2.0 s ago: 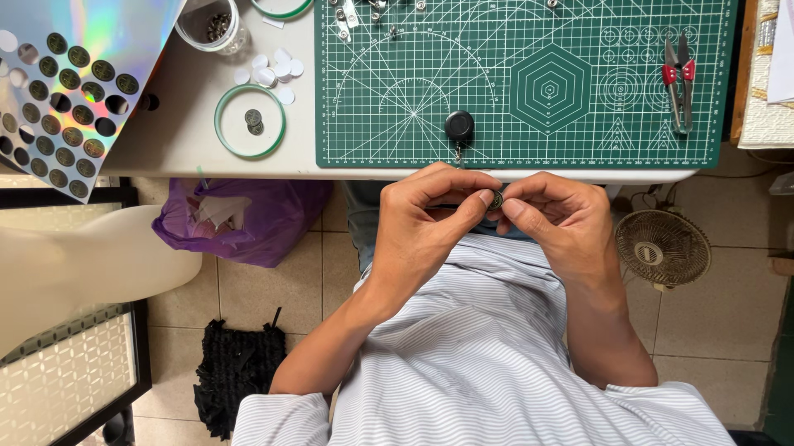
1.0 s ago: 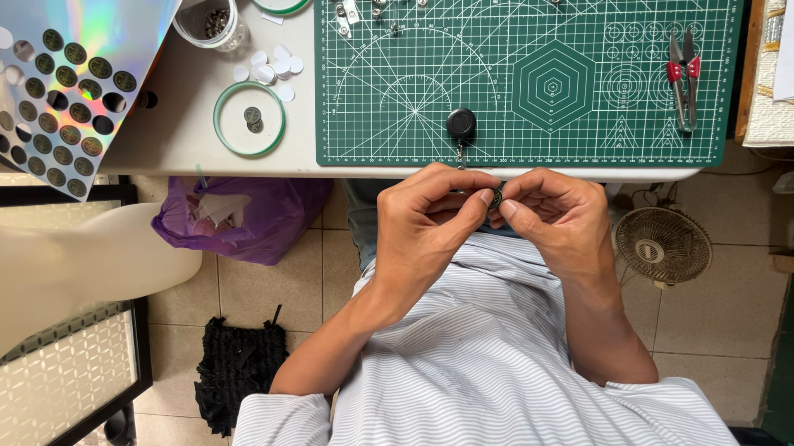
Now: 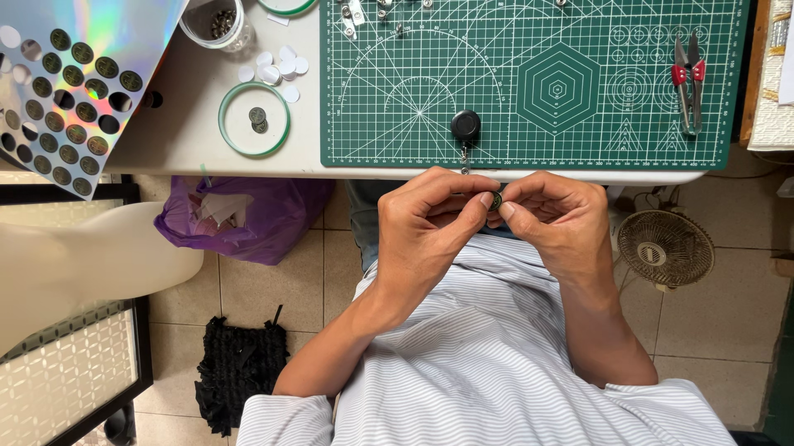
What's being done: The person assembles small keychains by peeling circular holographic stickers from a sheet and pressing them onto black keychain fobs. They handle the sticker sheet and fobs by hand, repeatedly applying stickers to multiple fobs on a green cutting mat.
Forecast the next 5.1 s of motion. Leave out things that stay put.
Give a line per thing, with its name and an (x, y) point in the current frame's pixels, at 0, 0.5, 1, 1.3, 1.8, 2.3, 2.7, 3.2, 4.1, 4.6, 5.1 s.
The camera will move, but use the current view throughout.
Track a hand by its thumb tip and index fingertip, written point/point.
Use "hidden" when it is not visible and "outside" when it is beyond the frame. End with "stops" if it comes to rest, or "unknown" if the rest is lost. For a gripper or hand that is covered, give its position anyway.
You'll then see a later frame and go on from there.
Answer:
round black and gold sticker: (496, 199) (493, 201) (495, 197) (499, 197) (491, 204) (469, 189) (375, 173) (318, 172) (362, 213) (324, 244) (326, 268)
white round sticker backing: hidden hidden hidden hidden (494, 201) (484, 195) (422, 134) (268, 75) hidden hidden hidden
left hand: (489, 196)/(493, 184) (486, 198)/(493, 184) (486, 195)/(484, 183) (495, 208)/(494, 196) (482, 208)/(484, 199) (452, 193)/(457, 187) (357, 178)/(364, 172) (300, 180)/(312, 173) (342, 207)/(364, 212) (316, 239)/(330, 244) (350, 239)/(355, 247)
right hand: (503, 206)/(501, 194) (501, 209)/(499, 201) (500, 204)/(499, 198) (502, 204)/(501, 198) (498, 209)/(497, 201) (497, 206)/(497, 196) (442, 137)/(442, 134) (269, 67)/(272, 63) (217, 73)/(211, 81) (298, 204)/(287, 193) (318, 260)/(316, 254)

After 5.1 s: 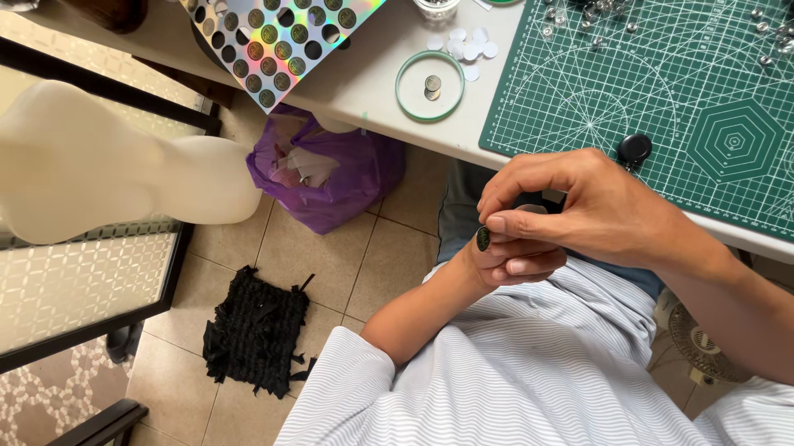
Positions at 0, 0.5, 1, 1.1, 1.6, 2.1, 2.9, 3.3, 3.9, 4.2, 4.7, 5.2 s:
round black and gold sticker: (483, 238) (489, 237) (501, 213) (513, 209) (613, 247) (654, 230) (633, 220) (633, 221) (645, 219) (652, 214) (661, 201) (642, 163)
left hand: (508, 219)/(504, 228) (518, 220)/(514, 232) (506, 198)/(529, 221) (472, 175)/(484, 182) (505, 228)/(493, 229) (643, 233)/(642, 219) (618, 220)/(614, 222) (619, 222)/(611, 224) (626, 219)/(626, 217) (631, 222)/(636, 207) (604, 183)/(618, 161) (617, 140)/(637, 107)
right hand: (496, 226)/(487, 220) (500, 229)/(505, 225) (514, 203)/(517, 205) (530, 205)/(529, 204) (625, 248)/(622, 243) (667, 230)/(669, 228) (647, 244)/(678, 202) (634, 239)/(659, 207) (642, 235)/(662, 210) (647, 227)/(670, 205) (653, 213)/(675, 191) (635, 176)/(657, 150)

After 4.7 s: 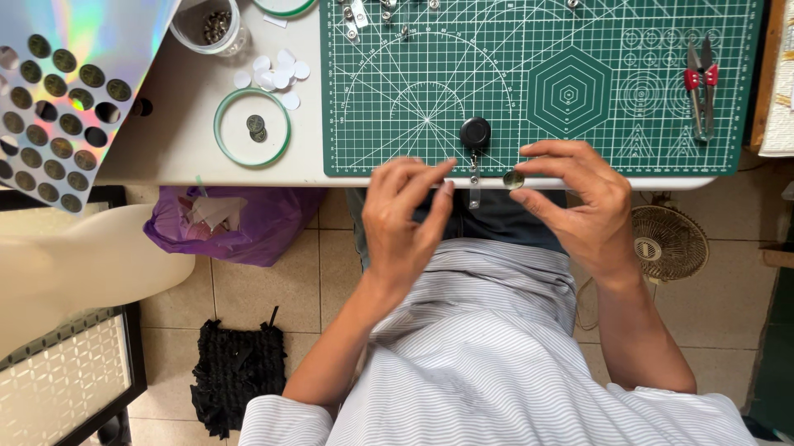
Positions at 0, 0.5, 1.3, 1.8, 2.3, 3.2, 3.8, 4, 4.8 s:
round black and gold sticker: (514, 180) (488, 144) (483, 145) stops
left hand: (451, 182)/(453, 158) (452, 131)/(456, 95) (463, 146)/(465, 104) (465, 148)/(468, 104) (464, 148)/(468, 107) (464, 148)/(464, 131) (460, 158)/(466, 140) stops
right hand: (511, 193)/(522, 167) (487, 158)/(497, 127) (483, 163)/(491, 132) (482, 163)/(492, 132) (483, 164)/(491, 135) (484, 160)/(490, 134) stops

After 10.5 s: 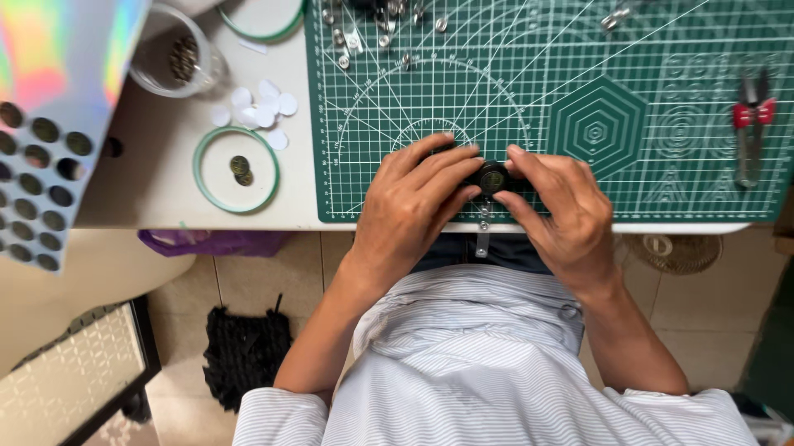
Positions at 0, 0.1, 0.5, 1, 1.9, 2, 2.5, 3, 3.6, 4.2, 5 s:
round black and gold sticker: (493, 181) (497, 176) (492, 137) (487, 133) (492, 141) (491, 141) (490, 150) (494, 146) (490, 145) (491, 144) hidden
black round fob with clear strap: (493, 178) (495, 177) (492, 138) (487, 140) (492, 147) (490, 148) (489, 148) (492, 145) (490, 144) (489, 144) outside
left hand: (477, 190)/(477, 159) (482, 195)/(483, 162) (479, 152)/(478, 112) (477, 143)/(478, 121) (481, 151)/(485, 133) (481, 151)/(485, 133) (475, 143)/(480, 126) (483, 158)/(487, 120) (476, 150)/(482, 121) (492, 171)/(490, 122) outside
right hand: (497, 193)/(512, 149) (501, 186)/(516, 143) (508, 138)/(500, 111) (498, 135)/(494, 116) (499, 142)/(496, 125) (499, 143)/(496, 126) (512, 140)/(496, 125) (509, 141)/(503, 119) (495, 151)/(497, 115) (510, 143)/(505, 117) (492, 158)/(480, 143)

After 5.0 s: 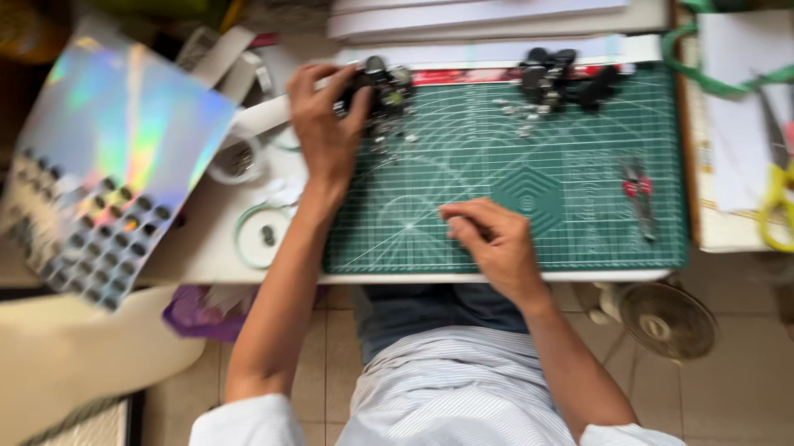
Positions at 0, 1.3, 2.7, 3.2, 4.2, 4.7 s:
black round fob with clear strap: hidden (607, 158) (468, 252) (478, 256) stops
left hand: (368, 87)/(353, 59) (426, 206)/(424, 205) (452, 256)/(454, 232) (457, 254)/(458, 232) (460, 252)/(460, 232) (464, 256)/(463, 235)
right hand: (453, 221)/(443, 211) (612, 182)/(626, 144) (477, 275)/(485, 252) (485, 288)/(496, 263) stops

